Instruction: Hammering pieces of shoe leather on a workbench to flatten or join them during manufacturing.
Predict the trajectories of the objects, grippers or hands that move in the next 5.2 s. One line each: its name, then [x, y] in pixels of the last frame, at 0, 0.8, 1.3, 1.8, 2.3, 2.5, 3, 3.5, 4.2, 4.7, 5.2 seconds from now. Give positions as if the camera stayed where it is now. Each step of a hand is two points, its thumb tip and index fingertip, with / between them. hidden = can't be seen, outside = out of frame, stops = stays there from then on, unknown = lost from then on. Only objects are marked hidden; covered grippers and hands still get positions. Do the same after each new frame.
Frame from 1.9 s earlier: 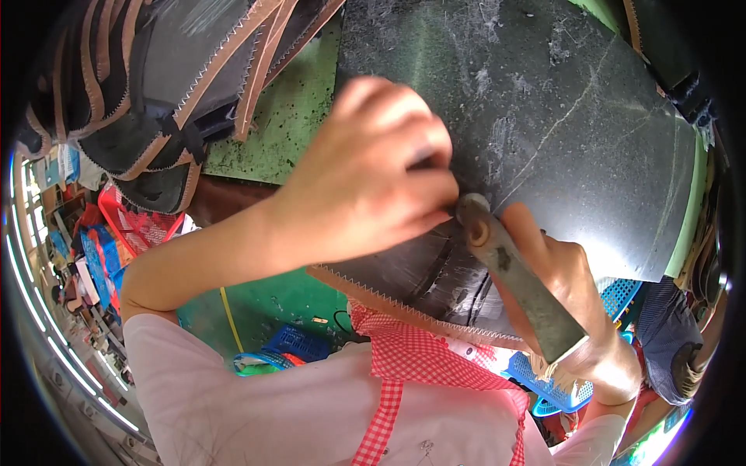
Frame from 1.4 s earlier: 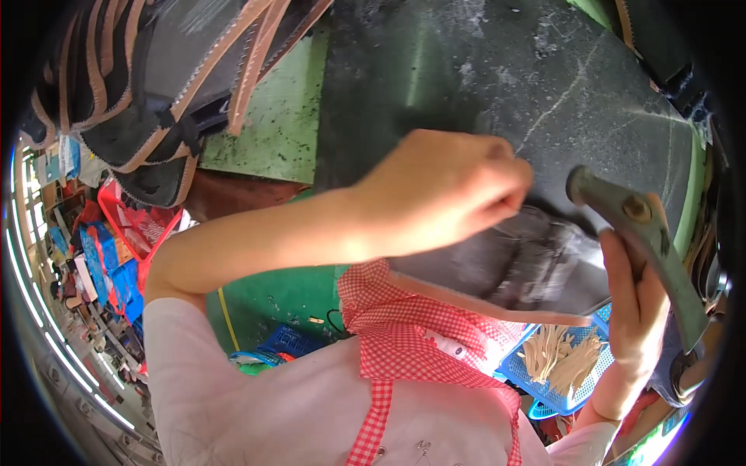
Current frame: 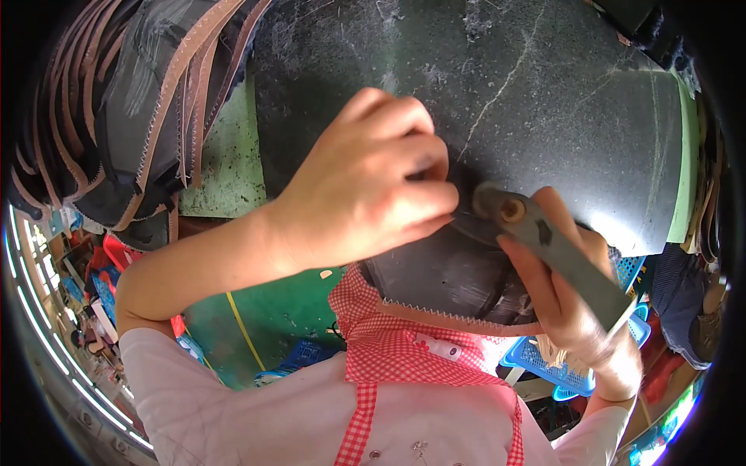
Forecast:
metal hammer with wooden handle: [550, 250] [541, 247] [554, 241] [691, 200] [698, 208] stops
black leather shoe upper with tan trim: [455, 280] [458, 274] [460, 270] outside outside stops
stack of black leather shoe uppers: [647, 23] [647, 23] [647, 23] [647, 23] [647, 23] hidden hidden hidden [681, 71] [632, 19] [667, 63]
left hand: [431, 218]/[438, 201] [426, 224]/[430, 217] [425, 222]/[422, 195] [144, 82]/[134, 61] unknown
right hand: [510, 252]/[518, 235] [503, 241]/[508, 218] [508, 231]/[515, 220] [654, 179]/[666, 171] unknown

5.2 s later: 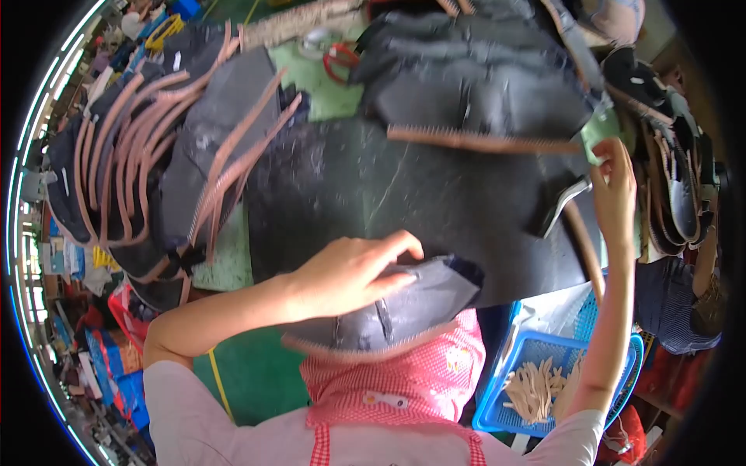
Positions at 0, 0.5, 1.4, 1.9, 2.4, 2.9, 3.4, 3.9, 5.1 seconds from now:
metal hammer with wooden handle: [572, 216] [568, 268] [487, 291] [503, 261] [489, 269] [492, 289] [476, 271] [442, 306] [420, 303]
black leather shoe upper with tan trim: [390, 312] [397, 328] [391, 319] [391, 326] [390, 325] [390, 331] [387, 326] [375, 329] [381, 337]
left hand: [412, 283]/[414, 256] [445, 281]/[452, 270] [430, 272]/[435, 264] [422, 281]/[427, 271] [416, 280]/[424, 266] [416, 290]/[427, 279] [401, 294]/[409, 280] [387, 289]/[394, 283] [373, 304]/[379, 296]
right hand: [590, 166]/[595, 150] [551, 270]/[546, 262] [481, 297]/[476, 281] [486, 274]/[491, 268] [469, 299]/[466, 271] [477, 300]/[475, 290] [458, 299]/[455, 285] [442, 309]/[438, 296] [421, 309]/[419, 301]

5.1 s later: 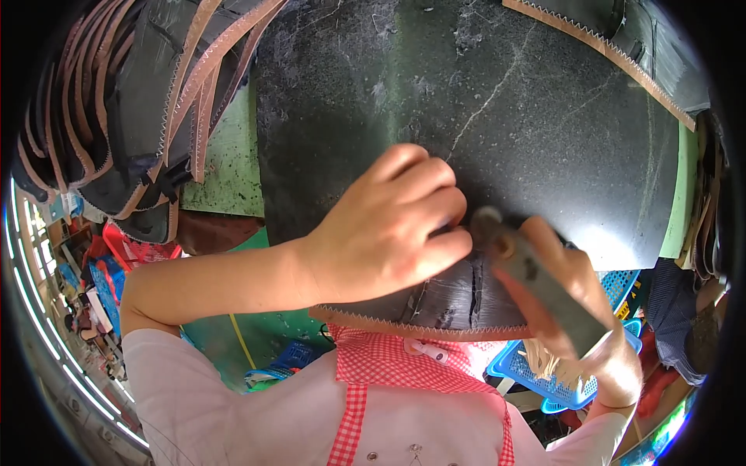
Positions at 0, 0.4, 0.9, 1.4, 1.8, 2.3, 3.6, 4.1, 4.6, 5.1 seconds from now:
metal hammer with wooden handle: [536, 280] [547, 260] [532, 255] [500, 271] [508, 277] [473, 258] [454, 241] [432, 243] [599, 191] [524, 284]
black leather shoe upper with tan trim: [449, 297] [438, 289] [431, 288] [420, 291] [416, 296] [397, 287] [373, 279] [369, 283] [434, 284] [421, 286]
left hand: [439, 245]/[452, 239] [424, 239]/[437, 231] [403, 236]/[420, 224] [390, 242]/[403, 220] [389, 246]/[401, 233] [357, 232]/[366, 226] [345, 234]/[349, 223] [344, 232]/[340, 217] [375, 248]/[378, 217] [356, 253]/[351, 222]
right hand: [511, 269]/[510, 257] [507, 265]/[501, 246] [499, 264]/[492, 231] [468, 267]/[463, 249] [452, 266]/[457, 253] [432, 265]/[428, 245] [397, 244]/[405, 226] [409, 240]/[400, 227] [542, 197]/[545, 166] [483, 289]/[511, 265]

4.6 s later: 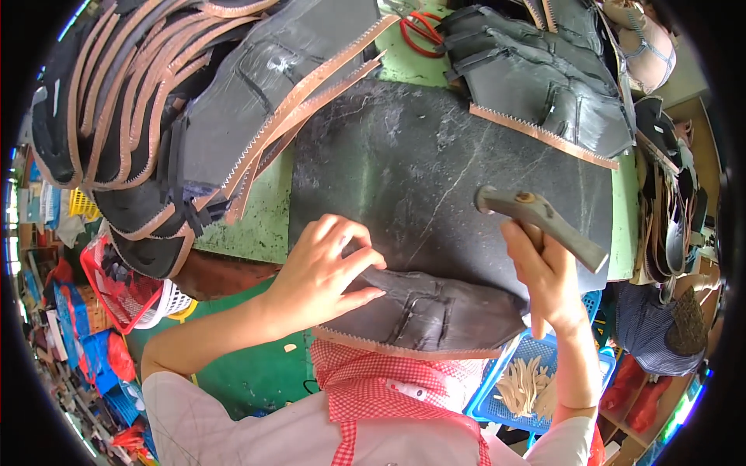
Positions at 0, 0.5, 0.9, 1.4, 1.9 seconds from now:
metal hammer with wooden handle: [539, 227] [495, 300] [505, 282] [488, 270] [490, 271]
left hand: [377, 290]/[382, 264] [363, 293]/[363, 266] [414, 261]/[424, 235] [406, 250]/[408, 231] [411, 236]/[409, 229]
right hand: [499, 238]/[500, 218] [466, 308]/[483, 288] [471, 286]/[484, 269] [461, 277]/[467, 272] [462, 277]/[468, 271]

